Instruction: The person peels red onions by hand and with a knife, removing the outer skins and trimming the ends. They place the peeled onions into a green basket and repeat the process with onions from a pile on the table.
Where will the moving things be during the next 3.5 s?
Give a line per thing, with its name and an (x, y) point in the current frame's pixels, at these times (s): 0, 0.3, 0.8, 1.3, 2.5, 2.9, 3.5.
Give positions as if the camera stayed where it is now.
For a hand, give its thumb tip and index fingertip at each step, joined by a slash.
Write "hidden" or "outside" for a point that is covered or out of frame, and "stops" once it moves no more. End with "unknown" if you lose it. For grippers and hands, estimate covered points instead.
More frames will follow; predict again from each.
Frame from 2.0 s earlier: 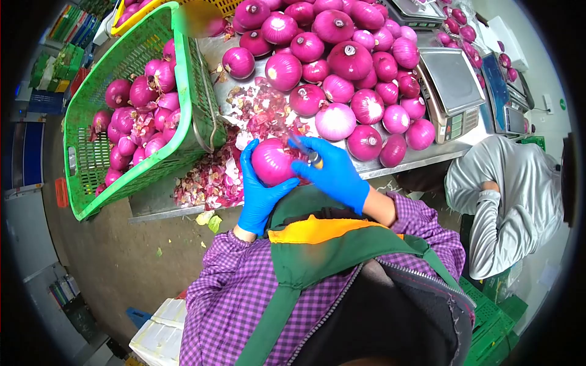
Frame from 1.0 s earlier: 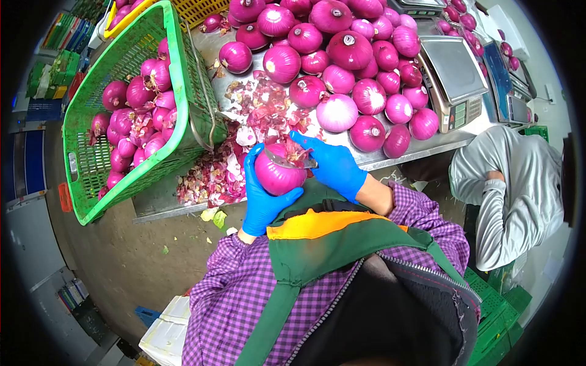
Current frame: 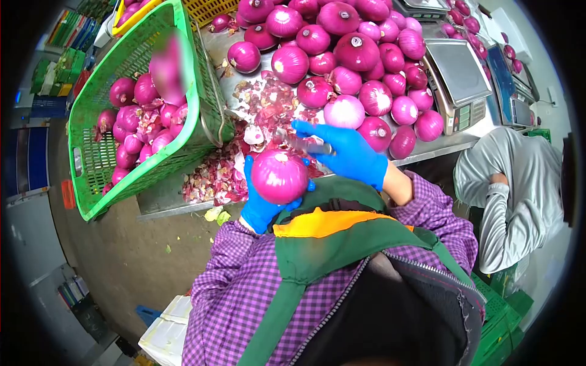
small curved knife: (309, 146) (296, 169) (327, 145) (319, 135) (309, 147) (306, 154) (336, 149)
red onion: (279, 177) (281, 178) (281, 176) (292, 151) (296, 153) (296, 167) (289, 111)
left hand: (243, 164)/(291, 155) (249, 156)/(298, 154) (258, 151)/(301, 160) (307, 170)/(294, 139) (311, 174)/(280, 131) (275, 140)/(313, 144) (259, 106)/(282, 92)
right hand: (308, 152)/(298, 120) (312, 172)/(289, 140) (308, 158)/(295, 139) (309, 152)/(297, 121) (331, 153)/(318, 120) (323, 154)/(301, 128) (327, 162)/(326, 156)

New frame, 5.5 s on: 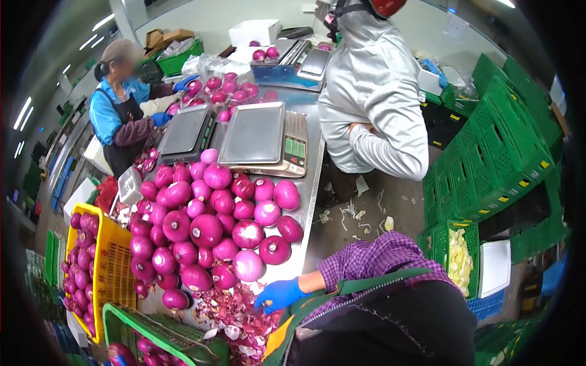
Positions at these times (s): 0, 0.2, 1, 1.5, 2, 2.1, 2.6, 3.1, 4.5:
small curved knife: (263, 303) (250, 288) (241, 284) (259, 313) (267, 318) (257, 302) (253, 306) (265, 312) (239, 289)
large red onion: (121, 355) (126, 361) (260, 317) (252, 326) (253, 331) (255, 333) (250, 330) (259, 326) (239, 312)
left hand: (120, 356)/(112, 352) outside/(116, 348) (270, 323)/(249, 310) (256, 335)/(246, 321) (266, 339)/(247, 321) (266, 341)/(248, 324) (244, 350)/(248, 328) (265, 345)/(252, 326) (240, 329)/(248, 313)
right hand: (268, 314)/(257, 309) (246, 302)/(236, 295) (251, 299)/(249, 298) (270, 301)/(242, 302) (270, 299)/(248, 307) (271, 290)/(251, 293) (261, 304)/(240, 304) (273, 303)/(246, 303) (252, 306)/(228, 292)

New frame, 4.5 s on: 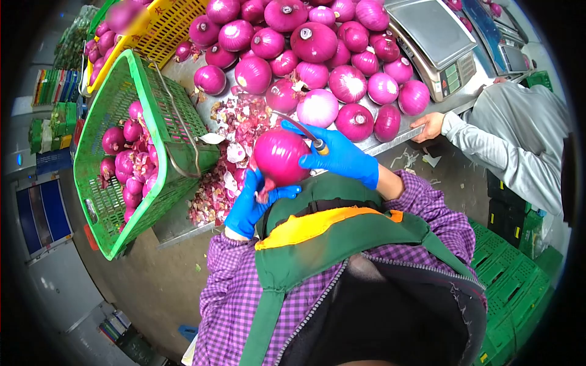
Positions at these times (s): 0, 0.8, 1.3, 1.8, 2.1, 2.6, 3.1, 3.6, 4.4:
small curved knife: (305, 131) (279, 147) (287, 151) (286, 142) (308, 161) (327, 153) (329, 158) (315, 157) (294, 158)
large red onion: (281, 156) (272, 157) (270, 167) (266, 186) (273, 159) (334, 81) (327, 81) stops
left hand: (254, 170)/(277, 157) (284, 180)/(250, 144) (234, 167)/(270, 149) (237, 162)/(295, 164) (231, 155)/(280, 136) (354, 96)/(330, 51) (345, 100)/(331, 56) (189, 120)/(173, 100) (118, 129)/(107, 145)
right hand: (299, 162)/(288, 122) (304, 148)/(287, 124) (306, 147)/(287, 125) (298, 148)/(282, 134) (309, 166)/(301, 159) (338, 165)/(329, 152) (336, 165)/(327, 154) (315, 165)/(307, 155) (300, 172)/(296, 163)

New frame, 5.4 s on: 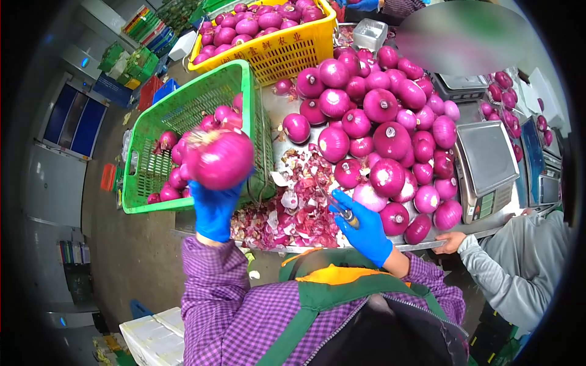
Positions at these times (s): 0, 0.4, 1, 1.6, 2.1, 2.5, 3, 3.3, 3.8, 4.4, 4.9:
small curved knife: (340, 209) (334, 217) (350, 209) (351, 209) (357, 191) (333, 224) (324, 229) (324, 231) (343, 224) (337, 228) (322, 245)
large red onion with dry roots: (220, 158) (302, 216) (317, 225) (325, 233) (317, 231) (318, 229) (314, 233) (312, 235) (296, 241) (306, 244) (309, 245)
left hand: (190, 181)/(209, 141) (308, 243)/(287, 188) (328, 247)/(303, 204) (323, 250)/(314, 214) (314, 249)/(302, 211) (324, 246)/(305, 211) unknown
right hand: (336, 221)/(337, 193) (335, 231)/(337, 193) (335, 222)/(334, 207) (339, 220)/(336, 205) (351, 217)/(347, 209) (344, 235)/(339, 206) (342, 238)/(336, 208) (341, 235)/(333, 209) (333, 231)/(328, 209) (334, 235)/(329, 221) (340, 242)/(326, 219)

